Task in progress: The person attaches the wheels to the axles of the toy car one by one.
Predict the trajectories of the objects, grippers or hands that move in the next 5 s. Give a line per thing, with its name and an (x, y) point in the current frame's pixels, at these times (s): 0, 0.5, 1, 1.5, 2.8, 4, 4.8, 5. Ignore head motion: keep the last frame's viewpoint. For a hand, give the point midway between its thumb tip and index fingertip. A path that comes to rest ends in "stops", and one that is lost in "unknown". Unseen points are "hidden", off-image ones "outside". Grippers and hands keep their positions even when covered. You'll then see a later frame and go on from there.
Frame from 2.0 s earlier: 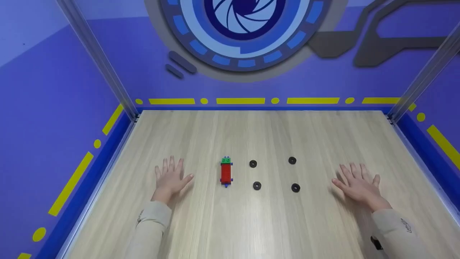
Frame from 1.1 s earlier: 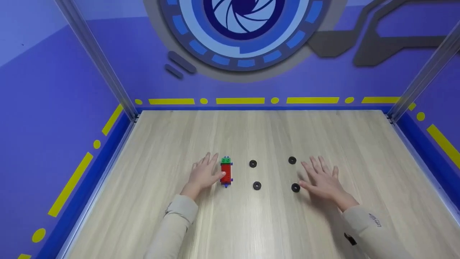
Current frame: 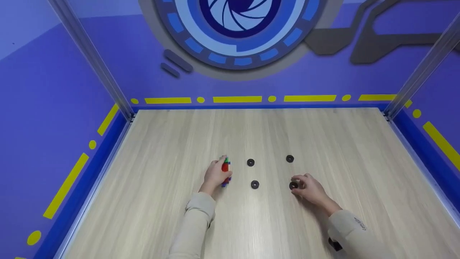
red, green and blue toy car: (226, 170) (226, 170) (226, 165) (229, 172) (238, 182) (246, 185) stops
black toy wheel: (293, 186) (294, 186) (295, 184) (295, 183) (278, 189) (261, 195) (257, 196) (257, 196)
left hand: (231, 165) (231, 166) (229, 162) (230, 164) (241, 174) (250, 176) stops
right hand: (294, 186) (294, 188) (296, 186) (295, 186) (280, 193) (262, 199) (258, 200) (258, 200)

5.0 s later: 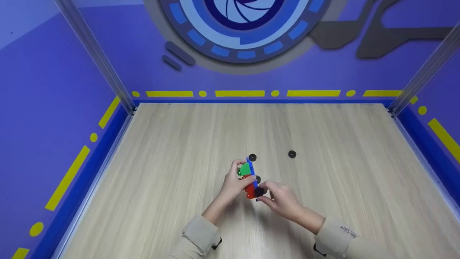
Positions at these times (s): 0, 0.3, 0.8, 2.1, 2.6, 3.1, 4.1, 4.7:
red, green and blue toy car: (249, 181) (249, 180) (249, 181) (246, 182) (245, 181) (246, 182) (246, 184) (237, 184)
black toy wheel: (259, 191) (260, 191) (260, 191) (255, 192) (255, 192) (255, 193) (255, 195) (246, 193)
left hand: (253, 171) (253, 171) (254, 172) (249, 173) (248, 173) (249, 174) (248, 176) (240, 176)
right hand: (260, 196) (261, 197) (261, 197) (257, 199) (256, 198) (256, 199) (257, 197) (264, 182)

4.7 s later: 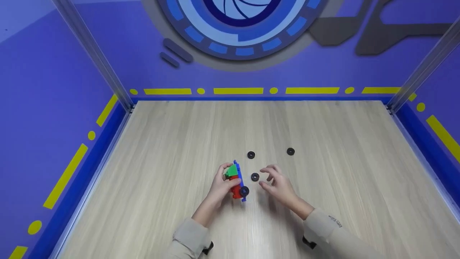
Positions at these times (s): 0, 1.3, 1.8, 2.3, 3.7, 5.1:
red, green and blue toy car: (236, 181) (233, 180) (234, 182) (237, 182) (245, 187) (247, 188)
black toy wheel: (244, 191) (241, 190) (243, 191) (245, 193) (252, 198) (255, 200)
black toy wheel: (255, 177) (255, 176) (256, 176) (268, 168) (257, 171) (255, 175)
left hand: (238, 173) (237, 172) (238, 173) (242, 174) (251, 177) (254, 179)
right hand: (262, 180) (256, 179) (258, 179) (269, 171) (258, 174) (256, 180)

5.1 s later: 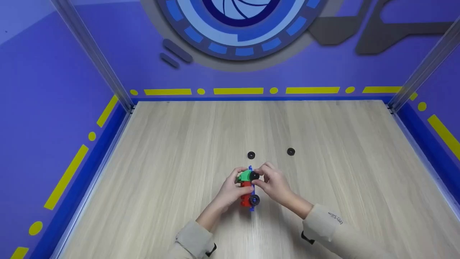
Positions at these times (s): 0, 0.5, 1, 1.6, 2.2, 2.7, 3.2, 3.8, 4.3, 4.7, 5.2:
black toy wheel: (254, 200) (254, 200) (252, 201) (251, 203) (249, 203) (249, 204) (250, 205) (251, 206) (249, 205) (246, 203) (245, 203)

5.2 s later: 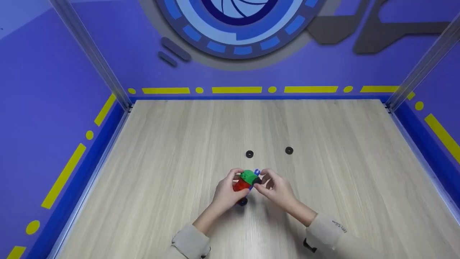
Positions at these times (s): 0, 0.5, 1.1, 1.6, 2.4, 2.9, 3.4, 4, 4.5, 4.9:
red, green and blue toy car: (244, 185) (246, 185) (248, 186) (250, 187) (252, 188) (252, 188) (254, 188) (255, 190) (254, 187) (253, 186)
right hand: (259, 183) (260, 179) (256, 182) (259, 187) (266, 191) (268, 190) (267, 187) (266, 193) stops

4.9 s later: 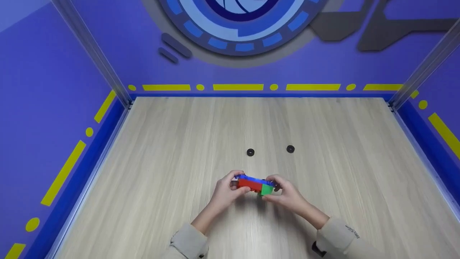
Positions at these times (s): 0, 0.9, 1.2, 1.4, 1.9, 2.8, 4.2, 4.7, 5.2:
red, green and blue toy car: (254, 185) (254, 183) (254, 183) (254, 183) (253, 181) (242, 179) stops
black toy wheel: (290, 149) (290, 149) (290, 149) (290, 149) (290, 149) (290, 149) (283, 152) (279, 160) (278, 162)
left hand: (250, 183) (250, 176) (251, 177) (251, 176) (249, 173) (238, 171) stops
right hand: (266, 191) (263, 193) (263, 193) (263, 193) (261, 191) (282, 159) (283, 156) (280, 161) (280, 165)

